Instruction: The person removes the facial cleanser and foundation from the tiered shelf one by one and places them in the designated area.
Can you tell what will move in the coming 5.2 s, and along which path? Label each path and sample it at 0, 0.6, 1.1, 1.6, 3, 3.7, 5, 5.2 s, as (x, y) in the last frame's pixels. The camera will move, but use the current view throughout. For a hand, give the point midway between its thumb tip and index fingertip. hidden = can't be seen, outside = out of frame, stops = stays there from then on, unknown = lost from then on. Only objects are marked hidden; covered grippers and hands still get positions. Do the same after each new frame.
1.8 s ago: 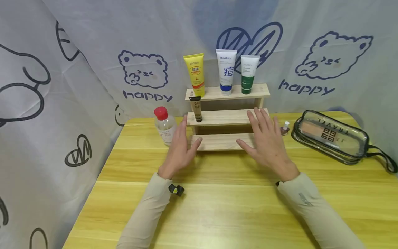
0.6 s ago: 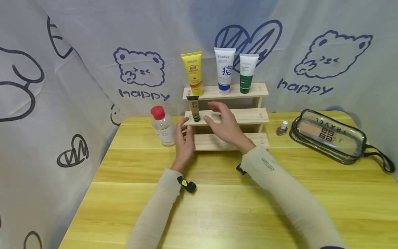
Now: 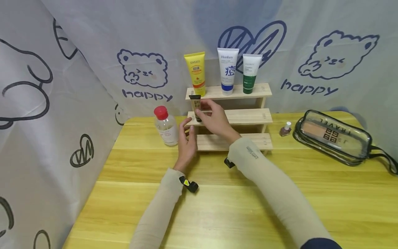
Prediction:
small beige foundation tube with black cap: (197, 108) (205, 106) (223, 112) (238, 120) (280, 138) (284, 146) (280, 154) (281, 154)
right hand: (196, 106) (203, 105) (219, 111) (234, 119) (274, 136) (278, 142) (275, 147) (278, 146)

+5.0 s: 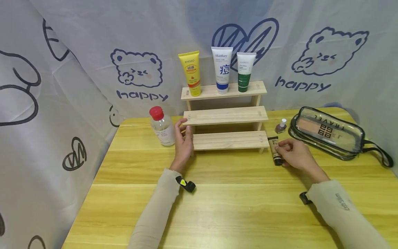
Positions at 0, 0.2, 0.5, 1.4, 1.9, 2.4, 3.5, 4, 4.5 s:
white and green cleanser tube: (244, 72) (244, 72) (244, 72) (244, 72) (244, 72) (245, 72) (244, 73) (258, 79) (261, 105)
right hand: (271, 145) (273, 143) (274, 138) (258, 99) (251, 85) (248, 69) (241, 69) (254, 76) (257, 100)

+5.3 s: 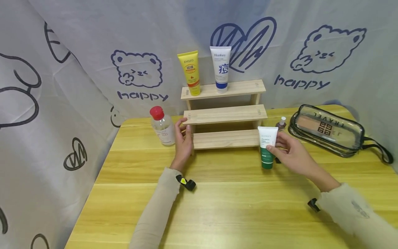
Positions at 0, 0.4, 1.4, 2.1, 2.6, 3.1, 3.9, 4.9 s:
white and green cleanser tube: (267, 147) (267, 164) (265, 184) stops
right hand: (262, 140) (262, 152) (262, 172) (266, 171) (264, 144) (257, 116) (236, 99) (228, 75)

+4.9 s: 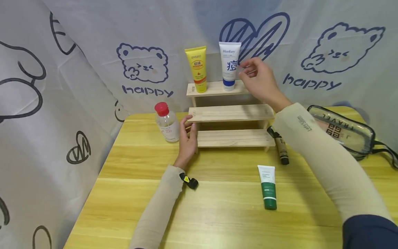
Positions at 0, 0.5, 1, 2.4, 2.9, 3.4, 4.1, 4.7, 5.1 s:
white and blue cleanser tube: (229, 66) (230, 66) (230, 66) (253, 81) (260, 93) (267, 108) (278, 125) (285, 145) (287, 159)
right hand: (236, 73) (230, 66) (227, 69) (247, 81) (254, 93) (260, 105) (272, 123) (278, 141) (281, 152)

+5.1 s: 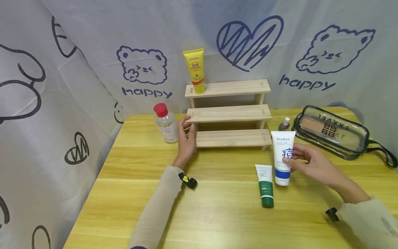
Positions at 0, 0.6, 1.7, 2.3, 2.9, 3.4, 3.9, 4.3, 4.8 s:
white and blue cleanser tube: (283, 158) (287, 178) (287, 190) (286, 189) (282, 188) stops
right hand: (278, 151) (279, 170) (282, 178) (283, 176) (286, 175) (282, 150) (268, 126) (260, 115) (247, 102)

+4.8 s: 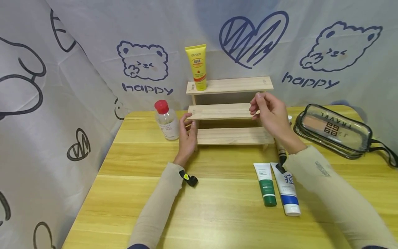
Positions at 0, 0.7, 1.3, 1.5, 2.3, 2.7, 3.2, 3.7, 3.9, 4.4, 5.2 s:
yellow cleanser tube: (198, 67) (198, 67) (198, 67) (198, 67) (198, 67) (198, 67) (198, 68) (203, 67) (204, 65) (204, 60) (214, 73)
right hand: (250, 100) (238, 82) (223, 74) (218, 73) (203, 68) (200, 69) (196, 70) (199, 67) (201, 65) (200, 62) (209, 74)

